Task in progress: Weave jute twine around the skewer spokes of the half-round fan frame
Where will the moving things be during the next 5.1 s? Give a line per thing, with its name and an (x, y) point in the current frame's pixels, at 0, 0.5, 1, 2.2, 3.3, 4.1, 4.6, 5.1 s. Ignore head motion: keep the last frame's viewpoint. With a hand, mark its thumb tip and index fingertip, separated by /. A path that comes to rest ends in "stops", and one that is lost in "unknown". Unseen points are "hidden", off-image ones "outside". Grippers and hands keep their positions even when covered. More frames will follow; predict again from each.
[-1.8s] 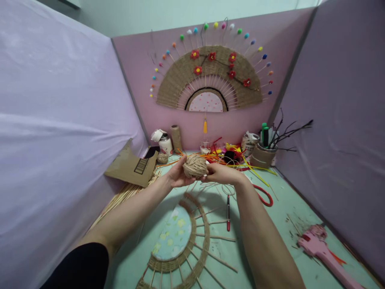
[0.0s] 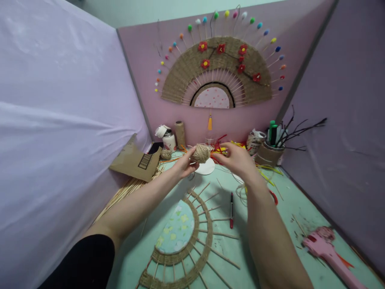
ball of jute twine: (201, 153) (201, 155) (202, 155) (198, 158) (201, 159) (190, 138) (195, 146) (195, 146)
left hand: (195, 147)/(197, 150) (196, 148)/(201, 151) (198, 151)/(200, 154) (198, 163)/(197, 151) (204, 166)/(203, 152) (194, 141)/(187, 135) (196, 162)/(195, 154) (192, 210)/(188, 193)
right hand: (217, 153)/(222, 147) (207, 159)/(210, 152) (211, 156)/(212, 155) (209, 159)/(209, 163) (209, 162)/(212, 166) (255, 147)/(254, 153) (249, 149)/(253, 153) (243, 144)/(241, 139)

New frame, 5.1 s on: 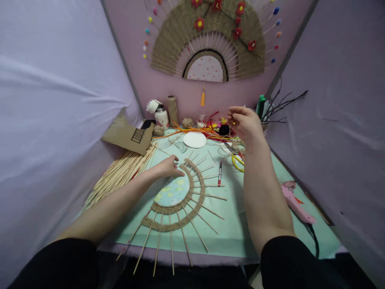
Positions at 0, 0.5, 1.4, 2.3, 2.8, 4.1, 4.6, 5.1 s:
half-round fan frame with bare skewer spokes: (178, 195) (150, 185) (155, 198) (156, 196) (156, 200) (160, 198) (149, 211) (149, 227)
left hand: (184, 175)/(180, 163) (146, 153)/(151, 146) (152, 168)/(166, 158) (152, 168)/(170, 158) (147, 166)/(170, 159) (161, 161)/(163, 161) (175, 169)/(175, 174) (156, 166)/(164, 167)
right hand: (231, 114)/(230, 109) (221, 131)/(223, 124) (202, 153)/(203, 145) (193, 161)/(194, 162) (190, 165)/(192, 166) (192, 172)/(194, 171) (173, 175)/(175, 174) (169, 179)/(171, 179)

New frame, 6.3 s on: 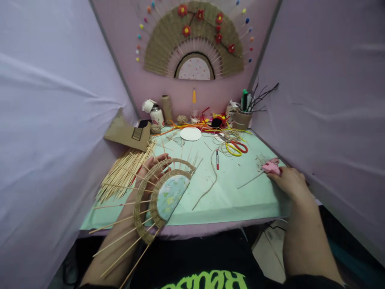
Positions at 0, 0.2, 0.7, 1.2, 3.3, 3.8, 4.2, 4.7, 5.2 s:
half-round fan frame with bare skewer spokes: (164, 199) (163, 199) (162, 201) (161, 214) hidden hidden hidden (163, 226) (164, 221)
pink hot glue gun: (274, 169) (272, 167) (223, 161) (195, 180) (189, 190) (187, 190) (186, 191) (187, 191) (224, 188)
right hand: (267, 171)/(276, 173) (268, 168)/(275, 168) (230, 165)/(220, 166) (205, 182)/(194, 185) (204, 189)/(195, 197) stops

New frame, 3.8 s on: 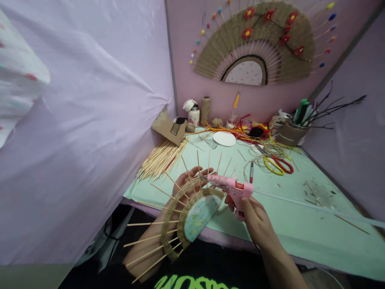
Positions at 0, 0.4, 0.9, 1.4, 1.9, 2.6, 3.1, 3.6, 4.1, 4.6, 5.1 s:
pink hot glue gun: (237, 192) (237, 192) (238, 192) (282, 204) (335, 217) stops

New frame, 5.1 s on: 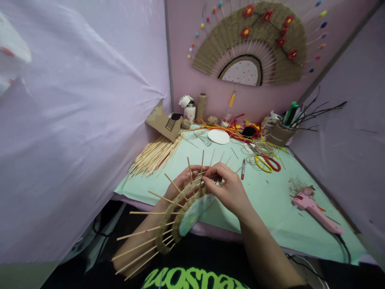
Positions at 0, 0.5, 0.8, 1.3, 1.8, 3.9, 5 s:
half-round fan frame with bare skewer spokes: (186, 213) (186, 213) (186, 213) (186, 214) (186, 214) (192, 204) (187, 182)
left hand: (195, 173)/(204, 168) (194, 173)/(203, 169) (194, 173)/(203, 169) (195, 174)/(204, 170) (195, 175)/(204, 169) (217, 177)/(217, 173) (202, 159)/(200, 158)
right hand: (207, 177)/(207, 179) (206, 177)/(206, 179) (209, 176)/(207, 180) (209, 176)/(208, 180) (210, 177)/(209, 181) (220, 179)/(223, 175) (241, 159)/(242, 156)

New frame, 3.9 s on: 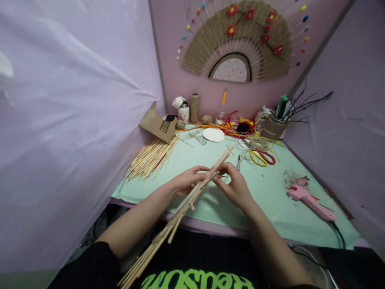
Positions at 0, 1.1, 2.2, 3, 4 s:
half-round fan frame with bare skewer spokes: (188, 202) (183, 182) (194, 178) stops
left hand: (211, 175)/(211, 171) (196, 158)/(195, 158) (194, 149)/(193, 151) stops
right hand: (213, 176)/(216, 172) (234, 155)/(234, 152) (215, 147)/(215, 145) (210, 150)/(210, 151) (212, 151)/(216, 147)

